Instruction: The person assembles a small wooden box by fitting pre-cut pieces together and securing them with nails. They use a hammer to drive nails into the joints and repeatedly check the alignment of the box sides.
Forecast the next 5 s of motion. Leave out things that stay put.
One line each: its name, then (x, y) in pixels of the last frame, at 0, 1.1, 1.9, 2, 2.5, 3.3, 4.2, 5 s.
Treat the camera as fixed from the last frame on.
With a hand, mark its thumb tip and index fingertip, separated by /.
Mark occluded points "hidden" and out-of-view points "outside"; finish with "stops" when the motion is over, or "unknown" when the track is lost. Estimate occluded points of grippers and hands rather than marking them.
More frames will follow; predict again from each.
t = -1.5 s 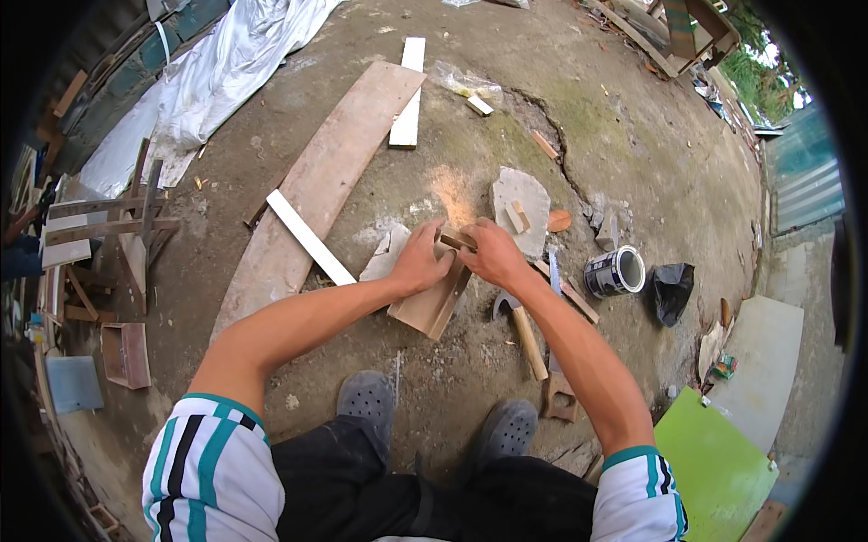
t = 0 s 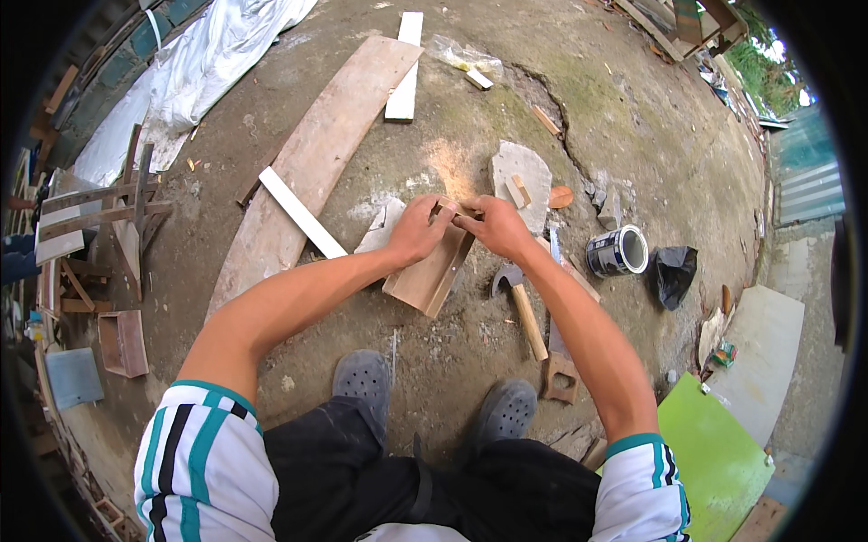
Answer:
left hand: (452, 209)/(448, 205) (442, 210)/(441, 201) (437, 205)/(441, 205) (439, 205)/(442, 205) (440, 212)/(442, 205) (438, 224)/(435, 211) (437, 227)/(426, 216) (439, 228)/(435, 206)
right hand: (457, 220)/(461, 209) (456, 214)/(457, 219) (456, 216)/(463, 226) (457, 216)/(463, 224) (453, 220)/(455, 227) (456, 231)/(464, 232) (453, 228)/(462, 231) (447, 224)/(455, 223)

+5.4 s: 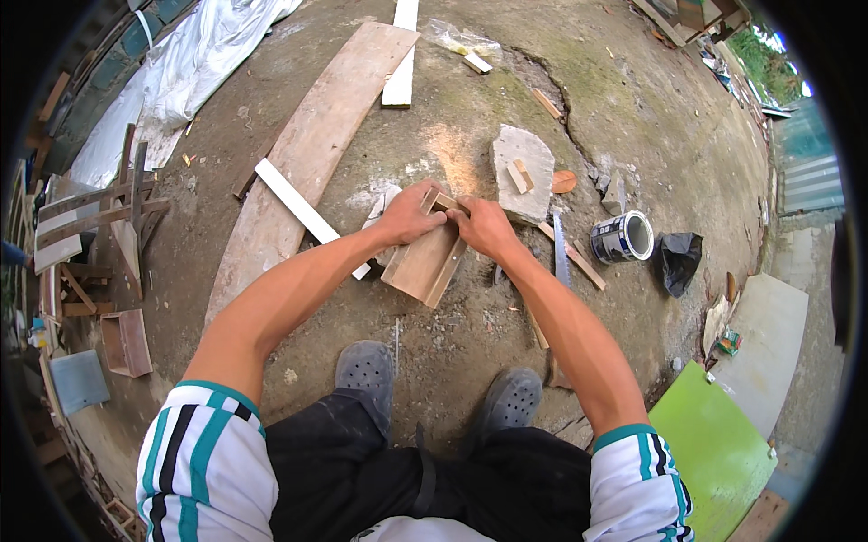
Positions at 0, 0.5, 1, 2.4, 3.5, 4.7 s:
open wooden box: (426, 257) (427, 255) (425, 256) (424, 258) (433, 258) (430, 227)
left hand: (443, 212)/(441, 196) (445, 197)/(439, 194) (446, 199)/(438, 196) (451, 205)/(440, 198) (438, 215)/(435, 201) (416, 223)/(394, 170)
right hand: (449, 212)/(456, 211) (471, 201)/(468, 214) (467, 211)/(473, 225) (454, 218)/(459, 205) (452, 245)/(463, 232) (473, 225)/(477, 199)

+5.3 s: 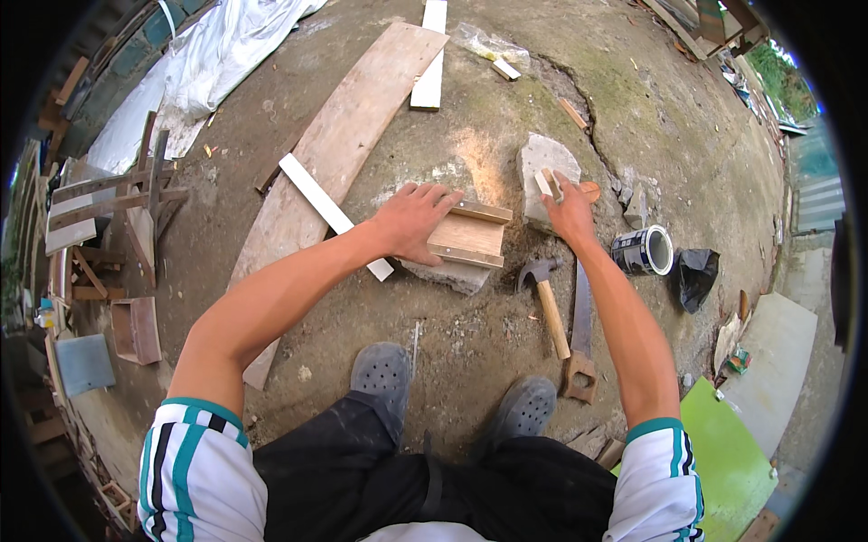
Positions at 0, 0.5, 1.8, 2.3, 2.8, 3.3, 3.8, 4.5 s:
open wooden box: (458, 233) (444, 237) (442, 247) stops
small wooden end piece with white edge: (548, 183) (528, 188) (498, 186) (493, 193) (495, 209) (484, 218) stops
left hand: (436, 262)/(457, 190) (439, 276)/(424, 203) (504, 197)/(496, 169) (486, 167)/(501, 188) (463, 216)/(466, 185) (461, 217)/(469, 193) (463, 218)/(468, 197) (473, 219)/(485, 192)
right hand: (546, 193)/(559, 173) (528, 201)/(527, 181) (511, 199)/(504, 176) (509, 205)/(503, 177) (499, 210)/(507, 208) (493, 221)/(506, 220) (491, 220)/(503, 222) (487, 225)/(487, 229)

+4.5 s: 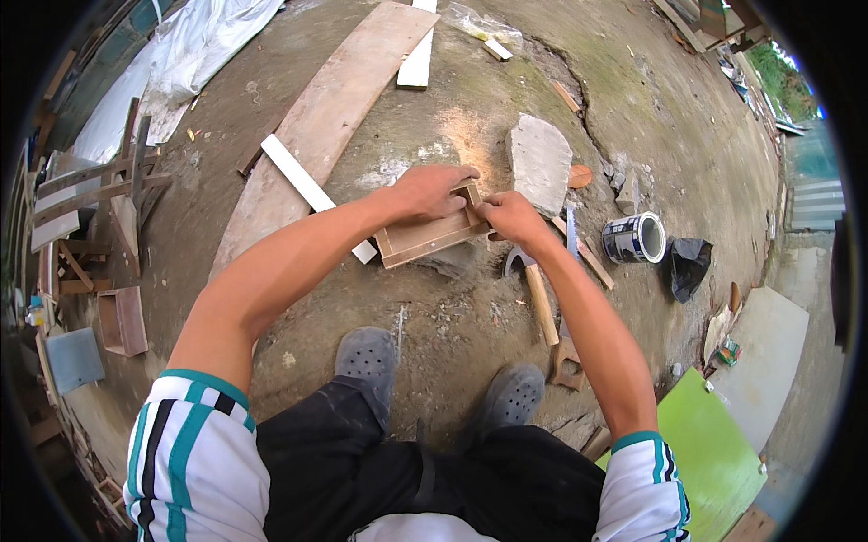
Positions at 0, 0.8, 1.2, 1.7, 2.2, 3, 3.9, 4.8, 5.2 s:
open wooden box: (430, 230) (421, 225) (424, 225) (419, 223) (469, 216) (469, 219) (456, 199) (449, 211) (430, 220)
small wooden end piece: (384, 244) (374, 222) (376, 222) (373, 220) hidden hidden (403, 178) (392, 198) (377, 213)
small wooden end piece with white edge: (473, 202) (466, 203) (467, 204) (465, 206) (484, 214) (482, 217) (507, 211) (507, 225) (484, 224)
left hand: (460, 201)/(474, 173) (474, 240)/(458, 169) (470, 227)/(460, 172) (471, 240)/(461, 171) (462, 256)/(491, 164) (452, 260)/(485, 159) (406, 140)/(427, 153) (401, 243)/(400, 152) (393, 256)/(380, 173)
right hand: (475, 207)/(476, 211) (471, 216)/(472, 213) (470, 215)/(476, 222) (502, 234)/(489, 191) (483, 269)/(509, 158) (479, 262)/(508, 166) (488, 255)/(535, 168) (500, 263)/(520, 182) (472, 264)/(493, 182)

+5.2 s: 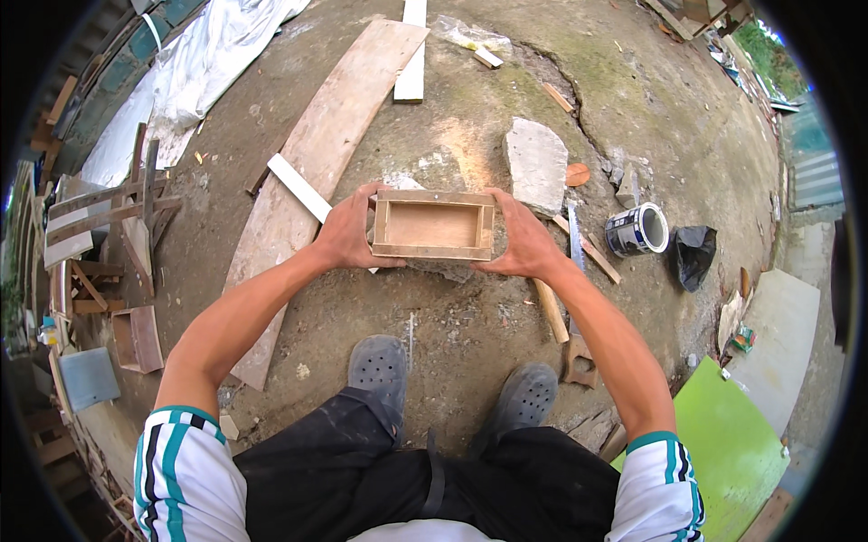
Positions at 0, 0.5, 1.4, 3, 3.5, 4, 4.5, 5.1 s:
open wooden box: (433, 225) (427, 224) (435, 226) (424, 222) (421, 219) (426, 210) (445, 203) (498, 210)
small wooden end piece with white edge: (486, 226) (475, 224) (473, 225) (472, 220) (473, 222) (462, 176) (477, 166) (502, 177)
left hand: (400, 263)/(383, 184) (398, 264)/(379, 187) (450, 261)/(447, 190) (468, 256)/(466, 189) (465, 255)/(474, 186) (465, 211)/(465, 139) (478, 212)/(484, 124) (503, 226)/(512, 140)
right hand: (477, 267)/(492, 186) (462, 252)/(483, 189) (466, 231)/(475, 205) (467, 226)/(467, 202) (495, 220)/(502, 213) (505, 233)/(510, 227) (496, 237)/(521, 186) (498, 235)/(534, 146)

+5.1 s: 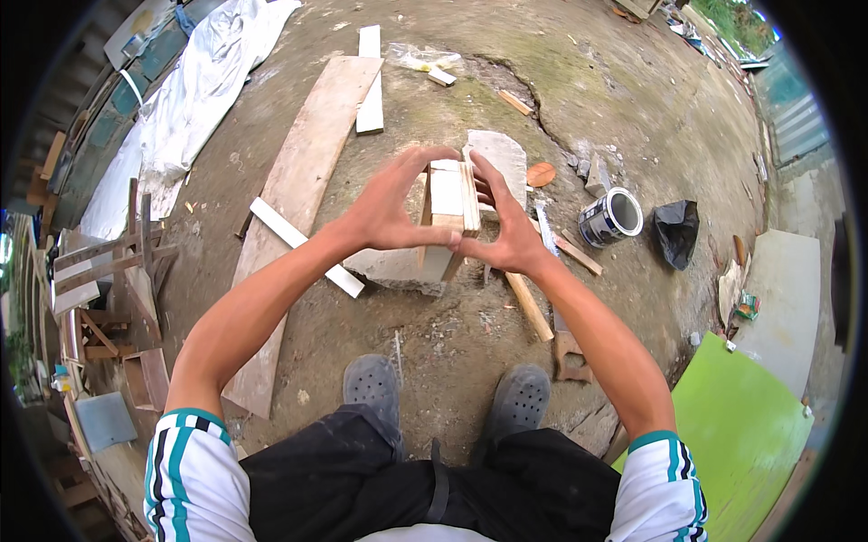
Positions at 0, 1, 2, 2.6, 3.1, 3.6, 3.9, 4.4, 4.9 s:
open wooden box: (448, 221) (405, 245) (409, 249) (411, 248) (410, 256) (406, 254) stops
small wooden end piece with white edge: (446, 190) (374, 213) (375, 218) (378, 215) hidden hidden hidden (373, 235) hidden
left hand: (453, 235)/(451, 154) (373, 201)/(367, 230) (381, 226)/(371, 216) (383, 223)/(370, 224) (389, 224)/(375, 223) (391, 226)/(382, 224) (387, 224)/(382, 220) (380, 224)/(376, 219) (479, 194)/(464, 173)
right hand: (451, 245)/(476, 155) (426, 228)/(421, 220) (425, 237)/(419, 219) (427, 235)/(425, 221) (407, 225)/(420, 218) (429, 232)/(429, 222) (451, 242)/(448, 227) (508, 250)/(510, 235) (637, 277)/(643, 283)

